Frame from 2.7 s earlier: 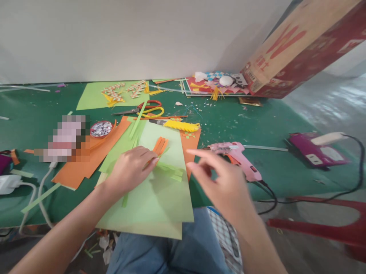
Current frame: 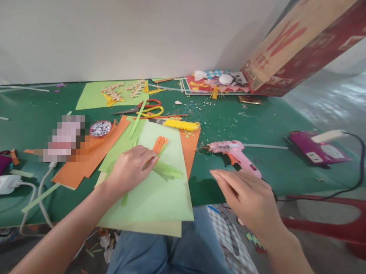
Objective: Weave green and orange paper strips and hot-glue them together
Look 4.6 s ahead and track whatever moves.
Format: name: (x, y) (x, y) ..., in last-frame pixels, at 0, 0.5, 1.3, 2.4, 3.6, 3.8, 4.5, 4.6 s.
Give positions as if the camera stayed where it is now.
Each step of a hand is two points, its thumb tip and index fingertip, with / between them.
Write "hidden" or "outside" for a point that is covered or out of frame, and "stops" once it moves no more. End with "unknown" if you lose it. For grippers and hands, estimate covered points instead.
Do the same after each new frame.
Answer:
pink hot glue gun: (236, 152) (236, 152) (235, 150) (186, 145) (200, 145) (211, 145) (235, 144) (236, 145)
right hand: (216, 174)/(209, 176) (264, 175)/(242, 170) (229, 154)/(237, 157) (187, 152)/(190, 148) (200, 153)/(204, 149) (209, 152)/(215, 148) (233, 148)/(237, 149) (231, 149)/(236, 150)

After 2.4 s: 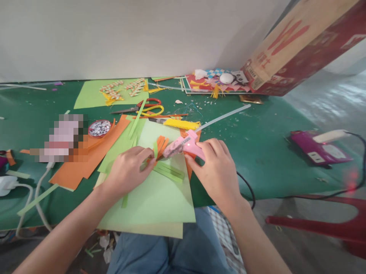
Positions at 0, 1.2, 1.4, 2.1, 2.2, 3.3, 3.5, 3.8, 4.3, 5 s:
woven green and orange paper strips: (160, 162) (161, 162) (161, 161) (161, 162) (162, 162) (161, 162) (161, 162) (163, 163) (165, 160) (151, 147)
pink hot glue gun: (188, 145) (202, 145) (213, 145) (237, 144) (238, 144) stops
left hand: (150, 157)/(152, 161) (154, 157)/(154, 158) (154, 158)/(154, 159) (155, 158)/(154, 159) (158, 160)/(155, 158) (159, 155)/(157, 143) (158, 150)/(157, 140) (157, 153)/(155, 146) (154, 165)/(164, 165) (144, 142)/(146, 143)
right hand: (189, 152)/(191, 148) (202, 153)/(206, 149) (211, 152)/(217, 148) (235, 148)/(239, 149) (233, 149)/(238, 150) (173, 177)/(175, 173) (174, 176)/(175, 172) (175, 177)/(176, 172) (180, 175)/(175, 172) (179, 175)/(176, 171)

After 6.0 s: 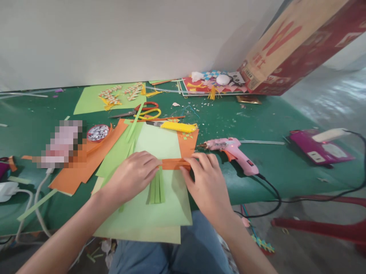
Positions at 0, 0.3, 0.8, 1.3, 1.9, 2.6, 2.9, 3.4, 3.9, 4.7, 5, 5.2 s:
pink hot glue gun: (232, 150) (232, 150) (232, 150) (232, 150) (230, 151) (196, 150) (194, 151) (195, 150) (198, 151) (242, 149) stops
left hand: (159, 167)/(160, 167) (160, 165)/(162, 162) (162, 164)/(161, 163) (155, 163)/(159, 163) (154, 163)/(159, 164) (153, 163)/(158, 163) (153, 163)/(158, 162) (154, 165)/(160, 152) (156, 162)/(162, 148) (157, 161)/(164, 148) (158, 160)/(163, 148) (161, 163)/(165, 148)
right hand: (185, 165)/(183, 163) (183, 166)/(176, 167) (177, 169)/(158, 164) (215, 162)/(203, 155) (224, 159)/(233, 161) (198, 162)/(203, 154) (198, 163)/(201, 155) (200, 164)/(202, 156) (198, 164)/(204, 154) (232, 161)/(244, 156) (231, 162)/(244, 156) (232, 159)/(245, 155)

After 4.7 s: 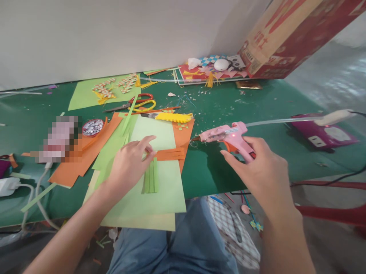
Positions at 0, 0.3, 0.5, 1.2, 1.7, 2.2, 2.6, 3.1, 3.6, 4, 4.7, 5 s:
woven green and orange paper strips: (156, 161) (156, 161) (155, 160) (154, 161) (125, 147) (128, 131) (129, 132) (139, 139) (140, 142) (136, 139) (98, 109) (115, 120)
left hand: (150, 153)/(156, 140) (150, 152)/(155, 139) (153, 155)/(156, 140) (150, 156)/(159, 141) (125, 144)/(128, 128) (126, 128)/(129, 115) (128, 128)/(127, 118) (137, 136)/(135, 124) (138, 141)/(139, 126) (133, 136)/(131, 130) (99, 112)/(92, 113) (111, 119)/(106, 119)
right hand: (223, 149)/(236, 143) (223, 151)/(236, 144) (225, 147)/(238, 142) (165, 155)/(163, 149) (180, 115)/(180, 124) (134, 117)/(138, 127) (128, 141)/(133, 129) (135, 133)/(140, 134) (137, 130)/(146, 133) (164, 103)/(171, 113) (177, 129)/(176, 130) (226, 142)/(229, 146)

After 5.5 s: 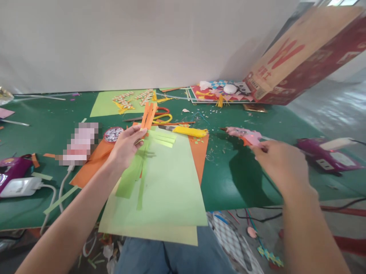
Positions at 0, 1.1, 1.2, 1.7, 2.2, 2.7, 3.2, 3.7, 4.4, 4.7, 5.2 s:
woven green and orange paper strips: (151, 129) (136, 118) (138, 118) (166, 138) (173, 146) (175, 149) (179, 150) (177, 152) (172, 147) (173, 149) (175, 150)
pink hot glue gun: (250, 138) (247, 131) stops
yellow utility knife: (185, 131) (196, 113) (191, 117) (171, 136) stops
left hand: (150, 129)/(144, 129) (137, 124)/(130, 119) (138, 123)/(130, 119) (165, 142)/(158, 137) (171, 152)/(164, 143) (172, 155)/(167, 148) (175, 152)/(170, 156) (174, 154)/(167, 159) (173, 149)/(168, 153) (171, 152)/(169, 156) (174, 152)/(169, 154)
right hand: (254, 149)/(251, 153) (200, 120)/(198, 119) (194, 126)/(193, 123) (191, 125)/(189, 133) (173, 145)/(177, 149) (174, 142)/(177, 150) (170, 148)/(172, 150) (182, 130)/(186, 136) (171, 145)/(168, 146) (168, 148)/(170, 150) (174, 141)/(175, 147)

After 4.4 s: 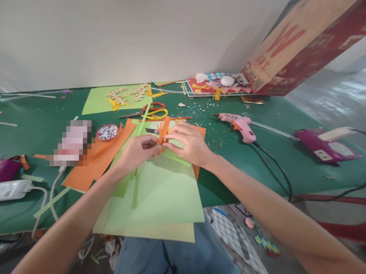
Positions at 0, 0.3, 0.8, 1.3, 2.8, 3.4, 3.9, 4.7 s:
woven green and orange paper strips: (165, 144) (166, 146) (168, 147) (166, 145) (173, 149) stops
left hand: (165, 146)/(161, 150) (164, 149)/(162, 153) (167, 149)/(163, 151) (166, 147)/(159, 151) (170, 152)/(165, 156) (171, 153)/(162, 159) (171, 152)/(167, 152) (170, 151)/(166, 155)
right hand: (163, 142)/(161, 143) (160, 145)/(163, 147) (167, 138)/(168, 144) (178, 125)/(181, 134) (164, 146)/(166, 144) (175, 125)/(180, 129) (199, 100)/(193, 119) (165, 141)/(168, 140)

